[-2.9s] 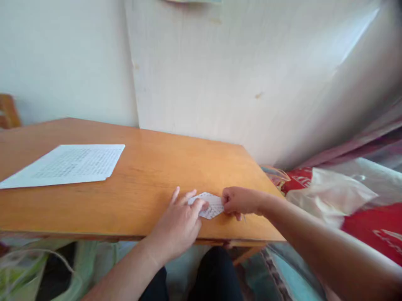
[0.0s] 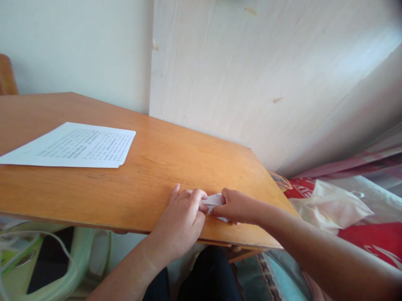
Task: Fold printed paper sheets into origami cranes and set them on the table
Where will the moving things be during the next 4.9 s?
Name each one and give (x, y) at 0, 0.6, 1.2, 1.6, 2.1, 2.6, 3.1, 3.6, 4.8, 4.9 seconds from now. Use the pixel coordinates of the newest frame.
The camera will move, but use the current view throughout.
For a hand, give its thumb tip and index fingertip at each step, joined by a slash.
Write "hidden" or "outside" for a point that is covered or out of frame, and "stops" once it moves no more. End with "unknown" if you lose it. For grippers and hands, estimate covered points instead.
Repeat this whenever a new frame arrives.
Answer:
partly folded printed paper crane: (212, 204) (214, 205) (225, 207) (228, 210) (231, 220) stops
left hand: (197, 211)/(208, 205) (199, 210)/(210, 204) (209, 218)/(213, 213) (224, 228)/(221, 219) (236, 261)/(237, 203) (212, 246)/(232, 211) (219, 234)/(232, 225) (224, 230)/(223, 237) (223, 227)/(222, 233) (223, 227)/(223, 233)
right hand: (209, 211)/(220, 213) (215, 214)/(222, 211) (236, 192)/(233, 189) (242, 203)/(236, 203) (246, 228)/(239, 223) (246, 225)/(237, 216) (242, 234)/(237, 222) (240, 237)/(235, 233) (240, 227)/(238, 235) (240, 224)/(237, 231)

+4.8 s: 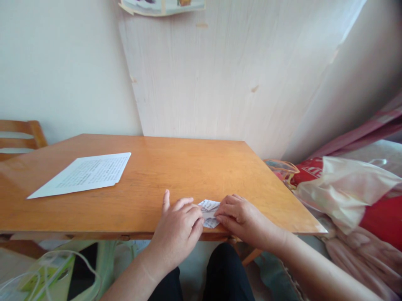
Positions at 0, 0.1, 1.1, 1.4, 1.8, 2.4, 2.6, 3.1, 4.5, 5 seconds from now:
left hand: (201, 220)/(203, 226) (201, 219)/(203, 225) (202, 215)/(202, 221) (203, 215)/(205, 213) (203, 215)/(206, 216) stops
right hand: (220, 217)/(220, 225) (220, 215)/(218, 222) (223, 213)/(222, 216) (223, 213)/(223, 216) (223, 212)/(223, 216) (223, 213)/(223, 216) (222, 213)/(222, 216) (222, 212)/(222, 216) (217, 214)/(218, 216) (215, 217)/(216, 217)

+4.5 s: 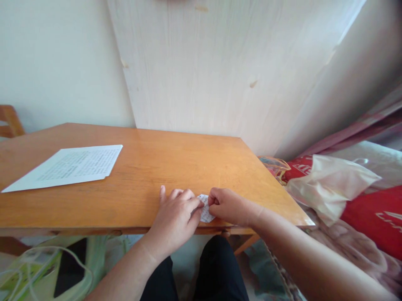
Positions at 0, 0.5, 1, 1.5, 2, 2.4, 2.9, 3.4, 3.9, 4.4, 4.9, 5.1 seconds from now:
partly folded printed paper crane: (206, 209) (203, 209) (202, 209) (200, 210) (201, 208) (200, 208) (199, 208) (197, 206) (202, 209) (202, 208) (205, 208) (207, 207)
left hand: (200, 209)/(202, 211) (196, 208)/(203, 211) (194, 213)/(203, 210) (192, 214)/(204, 209) (192, 213)/(204, 209) (189, 215)/(205, 209) (190, 213)/(202, 209) (188, 214)/(200, 201) (195, 207)/(200, 200) (201, 211)/(200, 202) stops
right hand: (213, 209)/(214, 210) (210, 212)/(211, 212) (208, 214)/(211, 212) (208, 215)/(211, 212) (201, 215)/(210, 215) (198, 216)/(210, 213) (197, 217)/(206, 214) (193, 220)/(199, 217) (210, 211)/(210, 210) (209, 217)/(214, 217) (211, 216)/(216, 210) (219, 213)/(222, 207)

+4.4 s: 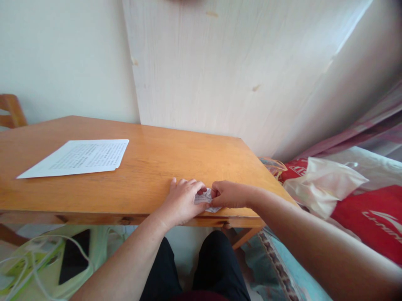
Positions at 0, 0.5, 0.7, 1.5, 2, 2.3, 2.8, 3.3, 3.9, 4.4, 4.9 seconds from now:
partly folded printed paper crane: (207, 200) (210, 200) (212, 200) (212, 199) (214, 201) (213, 204) (214, 198) (210, 193) (213, 193) (212, 192) (211, 190)
left hand: (207, 203)/(206, 194) (209, 203)/(208, 195) (208, 203)/(207, 196) (208, 204)/(207, 197) (208, 223)/(212, 200) (207, 213)/(213, 205) (210, 186)/(206, 195) (200, 186)/(201, 186) (200, 201)/(208, 197) (203, 198)/(204, 200) (203, 195)/(202, 201)
right hand: (215, 208)/(219, 208) (216, 207)/(220, 203) (223, 205)/(225, 200) (235, 200)/(232, 199) (240, 203)/(238, 195) (227, 220)/(223, 203) (226, 191)/(227, 201) (223, 186)/(225, 192) (228, 197)/(220, 194) (219, 202)/(218, 201) (218, 194)/(219, 200)

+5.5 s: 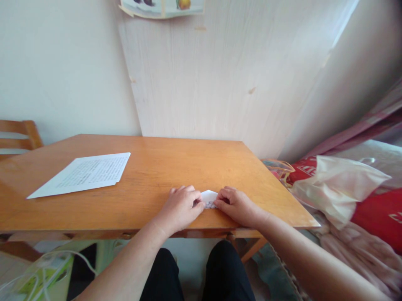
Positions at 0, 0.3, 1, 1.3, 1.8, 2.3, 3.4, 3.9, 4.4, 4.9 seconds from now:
left hand: (203, 202)/(199, 208) (202, 203)/(199, 207) (201, 202)/(198, 206) (202, 203)/(199, 205) (205, 203)/(213, 208) (205, 204)/(212, 208) (203, 204)/(211, 206) (201, 204)/(210, 205) (201, 202)/(207, 200) (199, 203)/(206, 197)
right hand: (217, 201)/(221, 206) (217, 202)/(223, 206) (218, 202)/(221, 205) (218, 202)/(220, 204) (219, 202)/(220, 204) (217, 206)/(221, 203) (215, 204)/(215, 203) (215, 208)/(216, 208) (213, 209)/(213, 205) (210, 208)/(213, 207)

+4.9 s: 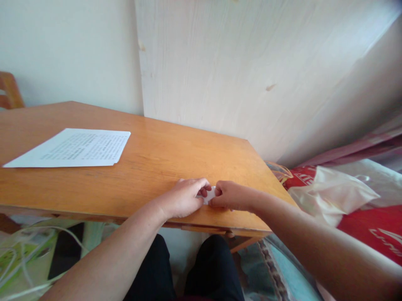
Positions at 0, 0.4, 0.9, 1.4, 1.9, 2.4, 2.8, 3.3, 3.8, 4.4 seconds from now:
partly folded printed paper crane: (210, 196) (208, 195) (208, 195) (210, 196) (212, 196) (215, 195) (221, 196) (219, 201) (219, 207) (221, 206)
left hand: (205, 198)/(212, 192) (200, 196)/(207, 195) (202, 197)/(208, 194) (198, 198)/(208, 197) (198, 199)/(209, 203) (209, 206)/(219, 204) (219, 212)/(219, 208) (220, 203)/(218, 199) (207, 206)/(225, 207) (205, 208)/(218, 211)
right hand: (216, 205)/(218, 203) (214, 205)/(217, 204) (207, 203)/(214, 204) (218, 198)/(220, 200) (220, 197)/(219, 198) (220, 201)/(220, 203) (235, 188)/(232, 185) (226, 235)/(221, 230) (237, 199)/(224, 189) (235, 216)/(227, 211)

